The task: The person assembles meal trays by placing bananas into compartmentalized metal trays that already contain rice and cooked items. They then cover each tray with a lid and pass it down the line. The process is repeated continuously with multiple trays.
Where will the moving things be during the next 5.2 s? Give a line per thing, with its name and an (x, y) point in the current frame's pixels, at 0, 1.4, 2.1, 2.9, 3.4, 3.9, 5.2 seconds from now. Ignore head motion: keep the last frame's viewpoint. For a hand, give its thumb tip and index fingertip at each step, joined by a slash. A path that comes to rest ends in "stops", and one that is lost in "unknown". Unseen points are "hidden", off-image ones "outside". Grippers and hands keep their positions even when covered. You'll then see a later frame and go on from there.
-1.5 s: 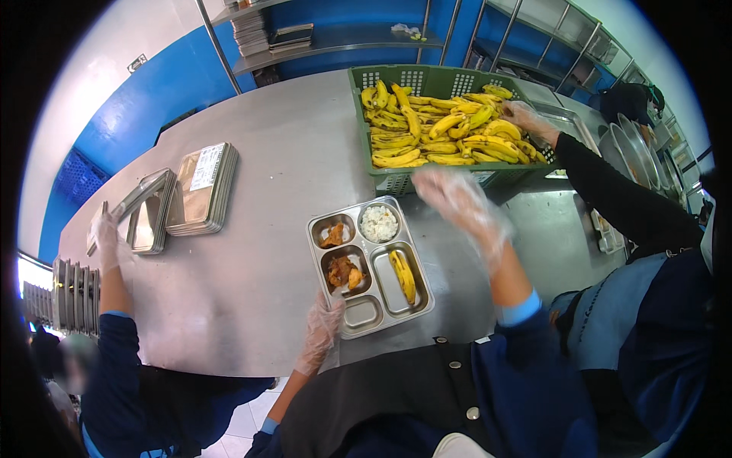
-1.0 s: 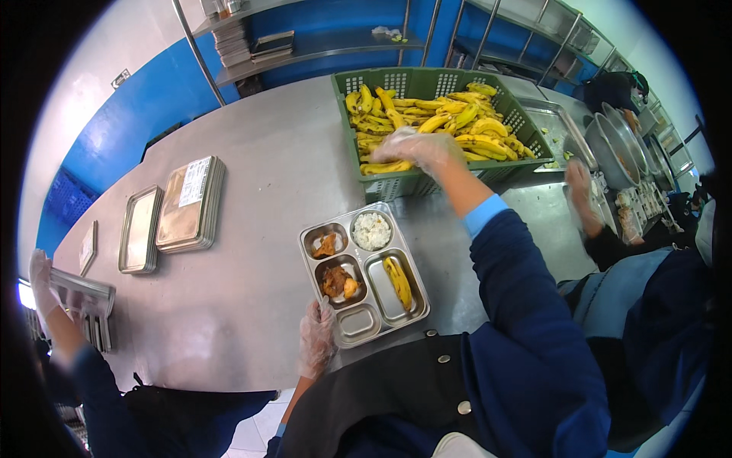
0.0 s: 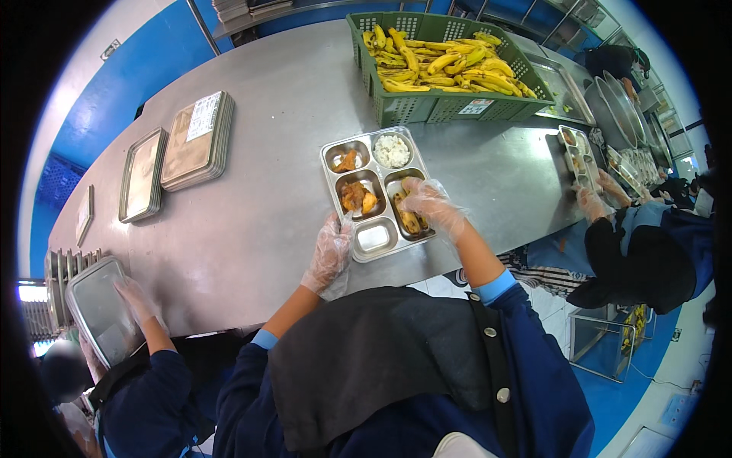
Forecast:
steel compartment meal tray: (379, 192) (369, 193) (251, 223) (338, 138) hidden hidden hidden
steel compartment meal tray: hidden (549, 155) (549, 155) (549, 155) (549, 155) (549, 155) (349, 219)
yellow banana: (414, 206) (432, 113) (281, 229) (355, 153) hidden hidden hidden
pair of curved yellow bananas: hidden hidden hidden hidden (471, 54) (539, 179) (378, 237)
left hand: (349, 224)/(347, 212) (330, 235)/(315, 228) (218, 269)/(208, 261) (552, 214)/(558, 183) (514, 238)/(526, 207) (515, 215)/(517, 196) (307, 250)/(280, 235)
right hand: (402, 203)/(400, 192) (428, 106)/(413, 110) (489, 118)/(486, 110) (441, 59)/(436, 57) (465, 44)/(446, 38) (524, 177)/(528, 175) (440, 52)/(438, 47)

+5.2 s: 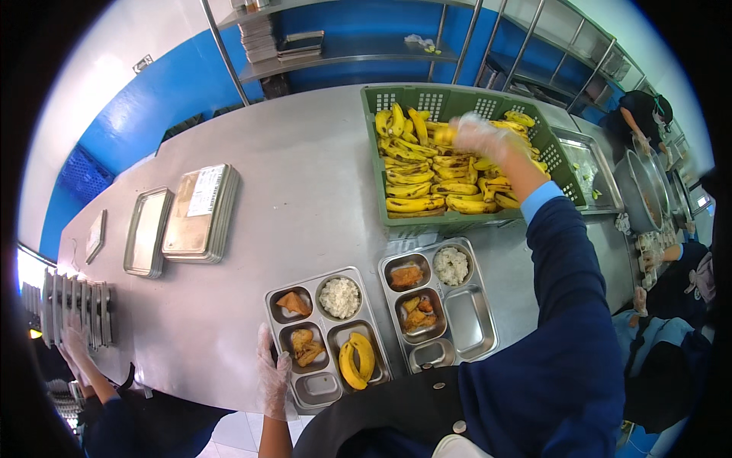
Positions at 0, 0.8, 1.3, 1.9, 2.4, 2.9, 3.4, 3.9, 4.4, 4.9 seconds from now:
steel compartment meal tray: (327, 338) (326, 337) (327, 340) (261, 335) (176, 339) hidden hidden hidden hidden hidden
steel compartment meal tray: (438, 307) (438, 307) (438, 307) (357, 310) (242, 318) stops
pair of curved yellow bananas: (357, 361) (357, 361) (357, 361) (287, 359) (191, 361) hidden hidden hidden hidden hidden
pair of spotted yellow bananas: (448, 135) (482, 140) (466, 316) (393, 320) (267, 330) (260, 334) stops
left hand: (286, 353)/(264, 329) (284, 350)/(267, 328) (285, 342)/(263, 318) (260, 345)/(236, 321) (279, 355)/(256, 333) (332, 367)/(317, 342) stops
right hand: (456, 135)/(455, 128) (480, 138)/(470, 140) (474, 299)/(485, 287) (399, 292)/(397, 282) (400, 218)/(393, 195) (505, 131)/(502, 128) (437, 166)/(448, 153) (442, 99)/(452, 113) (441, 137)/(443, 133) (452, 173)/(455, 168)

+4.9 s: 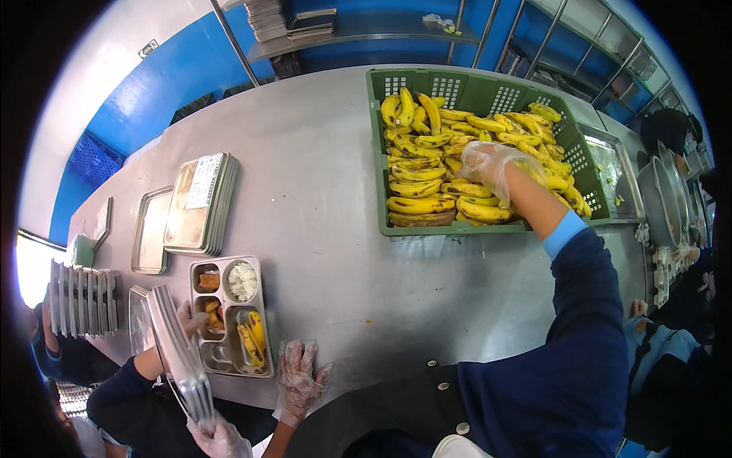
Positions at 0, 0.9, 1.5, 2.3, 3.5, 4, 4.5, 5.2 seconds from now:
pair of bruised yellow bananas: hidden (389, 277) (336, 325) (341, 326) (341, 325) (352, 328) (362, 370) (301, 352)
pair of yellow bananas: hidden hidden hidden hidden (515, 187) (381, 337) (366, 319) (565, 320)
left hand: (326, 370)/(311, 347) (359, 316)/(364, 257) (330, 326)/(345, 300) (336, 329)/(354, 301) (338, 332)/(358, 307) (360, 333)/(376, 309) (359, 364)/(380, 340) (288, 339)/(303, 330)
right hand: (467, 171)/(471, 165) (353, 256)/(361, 242) (455, 173)/(459, 171) (456, 157)/(460, 154) (511, 170)/(495, 154) (367, 315)/(373, 296) (356, 342)/(392, 302) (580, 321)/(564, 306)

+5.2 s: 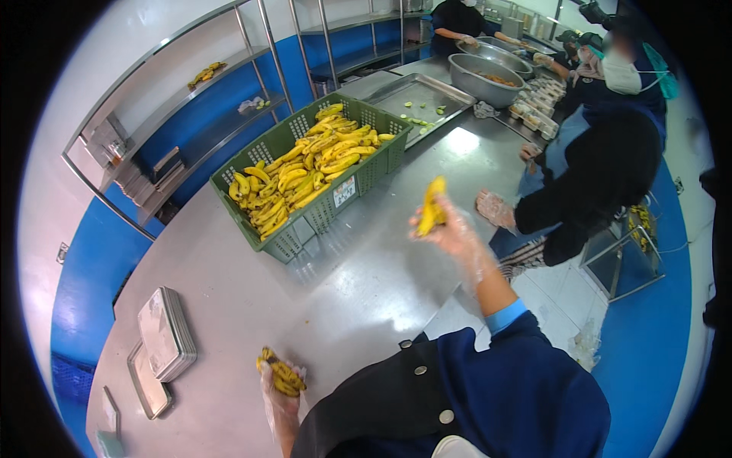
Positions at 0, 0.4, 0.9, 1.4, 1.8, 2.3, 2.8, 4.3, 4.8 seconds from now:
pair of bruised yellow bananas: (282, 373) (294, 378) (297, 373) (297, 374) (297, 379) (298, 384) stops
pair of yellow bananas: (432, 206) (453, 182) (380, 131) hidden hidden hidden hidden hidden hidden
left hand: (265, 366)/(275, 357) (270, 376)/(282, 362) (278, 380)/(286, 357) (278, 379)/(287, 356) (275, 383)/(286, 360) (279, 391)/(291, 369) (279, 395)/(292, 371) (277, 387)/(290, 366) (275, 393)/(288, 372)
right hand: (439, 196)/(425, 200) (457, 175)/(448, 177) (382, 143)/(373, 123) (343, 168)/(319, 160) (374, 294)/(346, 305) (310, 137)/(298, 133) (334, 124)/(333, 116) (310, 95)/(322, 98) (329, 131)/(322, 123)

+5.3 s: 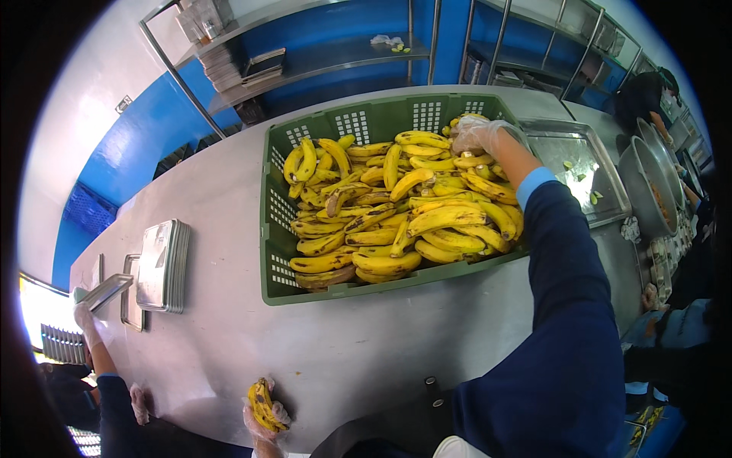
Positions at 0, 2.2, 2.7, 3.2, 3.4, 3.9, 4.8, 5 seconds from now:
steel compartment meal tray: hidden hidden outside outside outside outside outside (272, 446)
steel compartment meal tray: hidden hidden (606, 443) (606, 443) (606, 443) (606, 443) (473, 361) (393, 381)
pair of bruised yellow bananas: (265, 406) (344, 424) (303, 389) (292, 389) (331, 397) (478, 345) (400, 389) (305, 399)
pair of yellow bananas: hidden outside outside outside (572, 447) (599, 339) (495, 368) (422, 394)
left hand: (239, 394)/(262, 385) (351, 436)/(365, 419) (286, 376)/(312, 370) (272, 375)/(301, 373) (324, 387)/(340, 378) (503, 353)/(477, 336) (391, 427)/(377, 390) (331, 432)/(302, 391)
right hand: (457, 152)/(459, 142) (390, 423)/(403, 401) (506, 444)/(526, 419) (511, 416)/(536, 374) (556, 374)/(579, 336) (572, 308)/(577, 280) (502, 328)/(507, 310) (439, 359)/(447, 332)

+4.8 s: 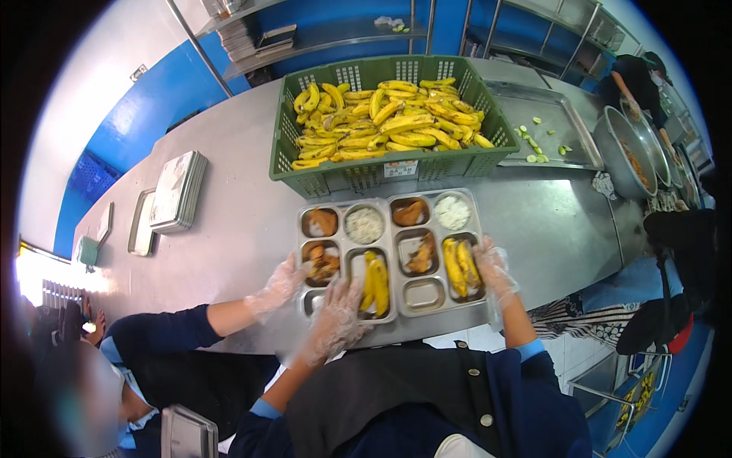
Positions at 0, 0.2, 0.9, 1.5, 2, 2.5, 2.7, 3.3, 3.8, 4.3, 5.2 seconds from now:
steel compartment meal tray: (347, 259) (252, 272) hidden hidden hidden hidden hidden hidden hidden hidden hidden
steel compartment meal tray: (438, 251) (367, 263) (302, 275) stops
steel compartment meal tray: hidden hidden hidden hidden (431, 248) (431, 248) (431, 248) (431, 248) (388, 262) (330, 270) (232, 261)
steel compartment meal tray: hidden hidden hidden hidden (517, 238) (517, 238) (517, 238) (517, 238) (517, 238) (429, 264) (310, 268)
steel compartment meal tray: hidden hidden hidden hidden hidden (587, 201) (587, 201) (587, 201) (587, 201) (517, 247) (408, 258)
pair of bruised yellow bananas: (375, 285) (290, 293) hidden hidden hidden hidden hidden hidden hidden hidden hidden
pair of yellow bananas: (461, 267) (392, 278) hidden hidden hidden (315, 293) stops
pair of yellow bananas: hidden hidden hidden (416, 48) (531, 97) (551, 188) (552, 221) (530, 254) (514, 268) (462, 280) (334, 286)
pair of greenish yellow bananas: hidden hidden hidden (337, 81) (362, 76) (392, 72) (395, 102) (458, 248) (407, 276) (348, 281) hidden
left hand: (366, 328)/(354, 283) (310, 331)/(288, 284) (380, 101)/(372, 100) (354, 83)/(352, 84) (404, 96)/(409, 95) (399, 82)/(396, 82) (401, 86)/(409, 89) (442, 209)/(472, 233) (385, 269)/(386, 266) (356, 295)/(325, 267) (307, 172)/(309, 162)
right hand: (473, 248)/(479, 236) (411, 261)/(421, 244) (397, 93)/(397, 89) (416, 50)/(409, 47) (529, 110)/(521, 102) (548, 198)/(541, 185) (544, 237)/(546, 224) (533, 264)/(542, 250) (536, 272)/(544, 254) (505, 253)/(525, 241) (356, 167)/(335, 161)

